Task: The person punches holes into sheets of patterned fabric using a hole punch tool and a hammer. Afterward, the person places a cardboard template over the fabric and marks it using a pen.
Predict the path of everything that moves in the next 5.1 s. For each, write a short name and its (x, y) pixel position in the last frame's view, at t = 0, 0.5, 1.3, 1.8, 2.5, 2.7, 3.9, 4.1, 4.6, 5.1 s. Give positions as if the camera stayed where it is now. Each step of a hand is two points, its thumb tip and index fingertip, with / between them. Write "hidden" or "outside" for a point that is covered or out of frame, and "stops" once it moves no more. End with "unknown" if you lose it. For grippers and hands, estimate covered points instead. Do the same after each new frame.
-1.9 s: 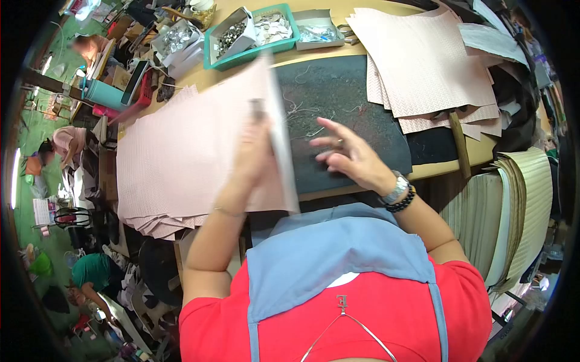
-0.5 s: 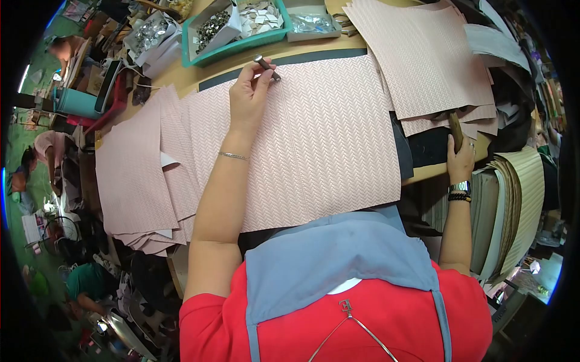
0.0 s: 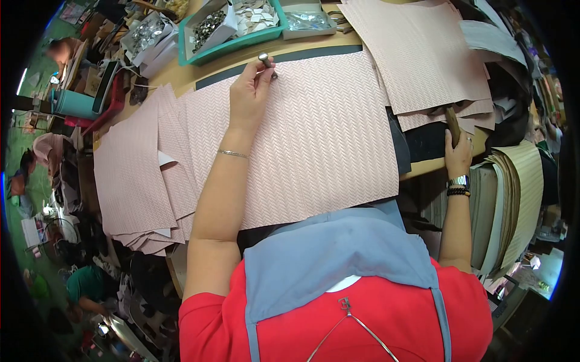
wooden-handled hammer: (452, 125) (423, 85) (337, 65) (430, 135) stops
metal hole punch: (268, 66) (271, 65) (265, 66) (236, 73) (247, 72) (247, 75) (244, 75) (246, 75) (247, 73) (251, 71)
bunch of pink patterned sheets: (421, 56) (421, 56) (421, 56) (421, 56) (421, 56) (421, 56) (421, 56) (421, 56) (437, 71) (430, 64)
dark brown and grey fabric pieces: (497, 45) (497, 45) (497, 45) (497, 45) (497, 45) (497, 55) (492, 65) (493, 59) (514, 60) (514, 60)
left hand: (271, 70)/(270, 62) (271, 70)/(272, 62) (269, 67)/(269, 64) (232, 68)/(235, 63) (243, 67)/(247, 64) (242, 67)/(245, 64) (242, 69)/(242, 70) (243, 68)/(245, 69) (245, 66)/(247, 66) (250, 65)/(251, 64)
right hand: (448, 131)/(459, 128) (415, 111)/(420, 93) (352, 95)/(357, 81) (459, 102)/(472, 107) (487, 72)/(491, 54) (478, 67)/(480, 57) (483, 58)/(487, 63) (488, 56)/(490, 62) (472, 99)/(495, 115) (461, 91)/(467, 97)

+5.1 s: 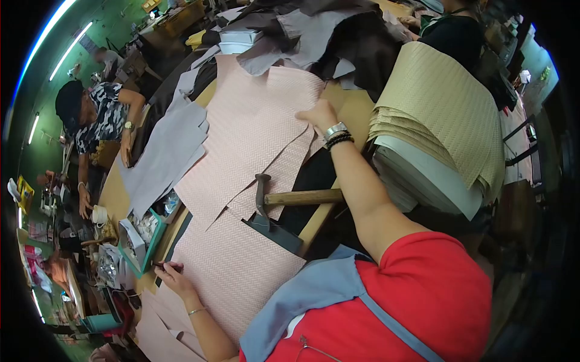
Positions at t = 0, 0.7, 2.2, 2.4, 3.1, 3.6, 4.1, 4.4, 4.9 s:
wooden-handled hammer: (295, 197) (295, 197) (271, 200) (273, 215) stops
metal hole punch: (168, 265) (167, 266) (170, 304) (178, 304) (167, 339) (160, 344) (166, 296) (194, 269) (167, 342)
pink patterned fabric sheet: (231, 271) (231, 271) (231, 271) (223, 274) (220, 282) (212, 289) (250, 124) (229, 161) (229, 161)
pink patterned fabric sheet: (159, 335) (159, 335) (159, 335) (159, 335) (164, 349) (165, 344) (180, 280) (201, 276) (205, 273)
pink patterned fabric sheet: hidden hidden hidden hidden hidden hidden (161, 345) (161, 345) (187, 342)
bunch of pink patterned sheets: (254, 136) (280, 65) (347, 113) stops
left hand: (163, 264)/(164, 260) (164, 263)/(164, 261) (172, 302)/(173, 300) (181, 304)/(180, 301) (171, 332)/(163, 337) (162, 341)/(154, 338) (173, 296)/(161, 283) (199, 273)/(201, 263) (172, 334)/(167, 342)
right hand: (297, 117)/(312, 109) (324, 39)/(329, 33) (286, 195)/(276, 181) (247, 245)/(236, 231) (247, 218)/(244, 188) (242, 245)/(232, 232) (254, 34)/(242, 19) (246, 242)/(243, 211) (250, 253)/(243, 234)

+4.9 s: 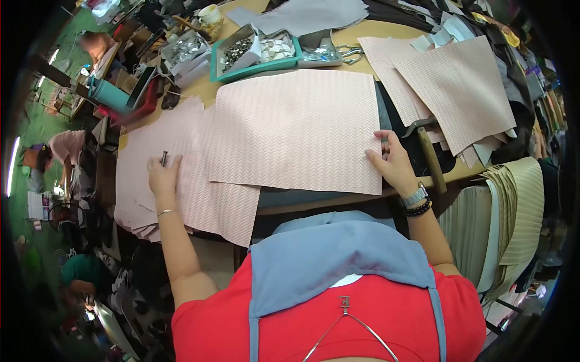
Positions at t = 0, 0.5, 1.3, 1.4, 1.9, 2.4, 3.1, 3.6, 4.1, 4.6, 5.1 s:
wooden-handled hammer: (429, 152) (429, 152) (427, 145) (428, 144) (426, 140) (426, 139) (403, 82) (352, 3) (418, 120) (439, 149) (439, 149)
metal hole punch: (164, 159) (150, 161) (235, 78) (287, 73) (306, 77) (309, 79) (312, 76) (313, 76) (304, 79) (204, 118) (202, 160)
pink patterned fabric sheet: (297, 131) (317, 143) (326, 146) (326, 146) (326, 146) (326, 146) (326, 146) (326, 146) (326, 146) (314, 147) (424, 80)
pink patterned fabric sheet: (192, 176) (184, 171) (169, 167) (169, 167) (169, 167) (169, 167) (169, 167) (169, 167) (169, 167) (169, 167) (166, 174)
left hand: (179, 156)/(163, 160) (163, 161)/(151, 168) (233, 81)/(236, 75) (286, 71)/(284, 63) (306, 77)/(303, 69) (311, 79)/(308, 70) (316, 83)/(311, 75) (316, 84)/(311, 76) (304, 74)/(300, 74) (217, 118)/(210, 121) (217, 167)/(201, 161)
right hand: (369, 153)/(376, 136) (394, 152)/(394, 135) (425, 157)/(435, 148) (425, 157)/(435, 148) (425, 156)/(435, 148) (425, 155)/(435, 147) (405, 113)/(408, 100) (366, 47)/(367, 42) (418, 133)/(425, 118) (380, 150)/(394, 128) (489, 62)/(494, 50)

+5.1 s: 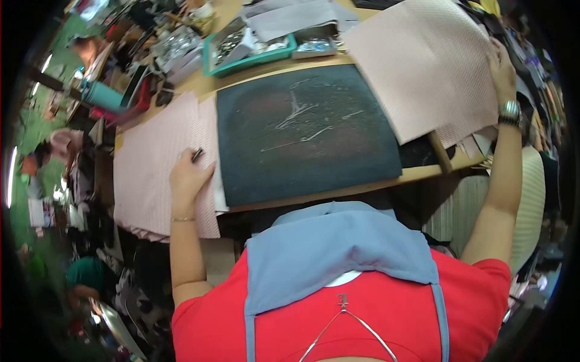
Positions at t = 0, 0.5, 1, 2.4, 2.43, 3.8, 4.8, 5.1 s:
wooden-handled hammer: (440, 152) (440, 152) (440, 152) (423, 121) (423, 121) (325, 65) (440, 158) (440, 158)
metal hole punch: (197, 156) (192, 135) (301, 87) (290, 73) (290, 73) (295, 79) (241, 99) (230, 101)
pink patterned fabric sheet: (421, 68) (451, 71) stops
pink patterned fabric sheet: (161, 172) (171, 162) (314, 139) (311, 142) (311, 142) (311, 142) (309, 149) (376, 110)
left hand: (212, 162)/(197, 157) (200, 138)/(204, 141) (302, 87)/(307, 80) (290, 73)/(290, 66) (290, 73)/(290, 66) (299, 77)/(297, 71) (255, 95)/(250, 97) (243, 98)/(239, 100)
right hand: (489, 50)/(493, 38) (379, 130)/(377, 116) (388, 146)/(394, 124) (421, 137)/(432, 122) (422, 137)/(432, 122) (335, 83)/(338, 72) (373, 137)/(374, 122) (456, 55)/(455, 44)

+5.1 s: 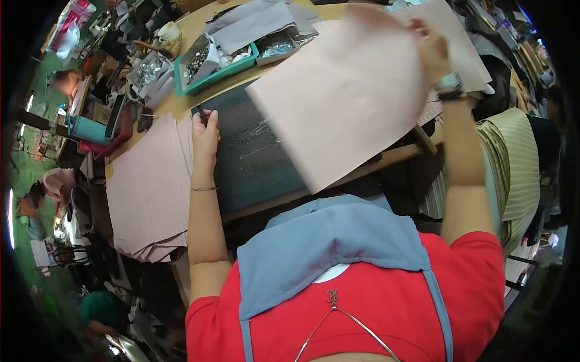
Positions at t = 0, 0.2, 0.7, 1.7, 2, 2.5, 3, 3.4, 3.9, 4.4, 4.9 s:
wooden-handled hammer: (424, 140) (424, 140) (424, 140) (424, 140) (424, 140) (409, 127) (419, 123) (360, 122) (364, 125) (367, 121) (367, 121)
metal hole punch: (203, 116) (209, 120) (213, 121) (214, 120) (179, 142) (164, 160) (311, 105) (199, 106) (222, 90) (235, 89) (238, 90)
pink patterned fabric sheet: (344, 100) (410, 55) stops
pink patterned fabric sheet: (150, 186) (150, 186) (150, 186) (150, 186) (150, 186) (146, 188) (268, 142) (268, 147) (279, 147) stops
bunch of thread scraps: (258, 134) (258, 134) (253, 124) (245, 142) (339, 161) hidden hidden hidden hidden hidden hidden
left hand: (215, 111)/(211, 113) (219, 114)/(215, 116) (225, 116)/(221, 119) (226, 116)/(222, 117) (188, 139)/(186, 145) (172, 159)/(173, 158) (320, 105)/(326, 110) (209, 105)/(206, 107) (220, 90)/(220, 83) (235, 90)/(234, 83) (238, 91)/(237, 82)
right hand: (414, 29)/(411, 19) (435, 11)/(434, 1) (273, 117)/(265, 109) (280, 144)/(279, 141) (380, 165)/(381, 159) (396, 125)/(404, 114) (403, 123)/(414, 120) (354, 143)/(362, 132) (359, 142)/(364, 136) (361, 139)/(364, 133) (361, 138)/(365, 135)

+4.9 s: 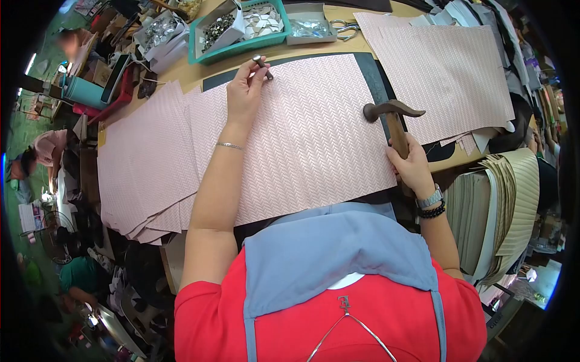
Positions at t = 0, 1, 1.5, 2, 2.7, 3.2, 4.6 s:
wooden-handled hammer: (396, 131) (290, 40) outside (405, 106) (438, 143) stops
metal hole punch: (264, 68) (265, 66) (267, 66) (245, 65) (172, 123) (169, 126) (163, 131)
pink patterned fabric sheet: (297, 138) (297, 138) (297, 138) (297, 138) (293, 143) (464, 70) (466, 72)
pink patterned fabric sheet: (145, 156) (145, 156) (145, 156) (145, 156) (145, 156) (145, 156) (134, 171)
left hand: (264, 69)/(264, 59) (268, 70)/(266, 62) (268, 71)/(265, 62) (245, 64)/(246, 62) (187, 124)/(171, 127) (183, 125)/(169, 133) (171, 131)/(166, 133)
right hand: (388, 149)/(392, 145) (300, 64)/(313, 55) (296, 0)/outside (403, 124)/(411, 109) (370, 119)/(368, 104) (515, 55)/(522, 51) (376, 134)/(376, 130)

